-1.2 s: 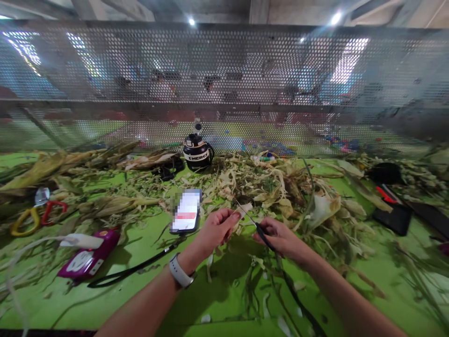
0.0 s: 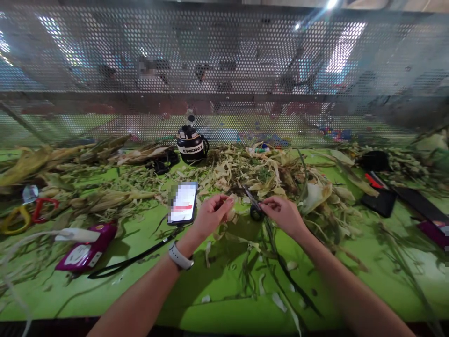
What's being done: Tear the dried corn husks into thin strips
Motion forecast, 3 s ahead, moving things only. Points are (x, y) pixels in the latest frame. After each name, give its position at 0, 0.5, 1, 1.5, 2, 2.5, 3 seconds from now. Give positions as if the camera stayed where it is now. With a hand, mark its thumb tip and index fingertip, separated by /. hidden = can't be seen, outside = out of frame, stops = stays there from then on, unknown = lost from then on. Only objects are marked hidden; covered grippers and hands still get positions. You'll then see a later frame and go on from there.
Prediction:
flat pale corn husk strip: (231, 206) (251, 215) (255, 198) (238, 205) (237, 209) (233, 208) (238, 207)
left hand: (236, 202)/(233, 206) (244, 216)/(239, 224) (239, 215)/(238, 220) (245, 212)/(245, 220) (246, 215)/(243, 223) (248, 216)/(242, 227) (247, 214)/(247, 222)
right hand: (260, 207)/(262, 210) (259, 208)/(264, 220) (271, 196)/(272, 199) (251, 215)/(253, 210) (252, 230)/(246, 220) (248, 228)/(244, 224) (251, 222)/(248, 223)

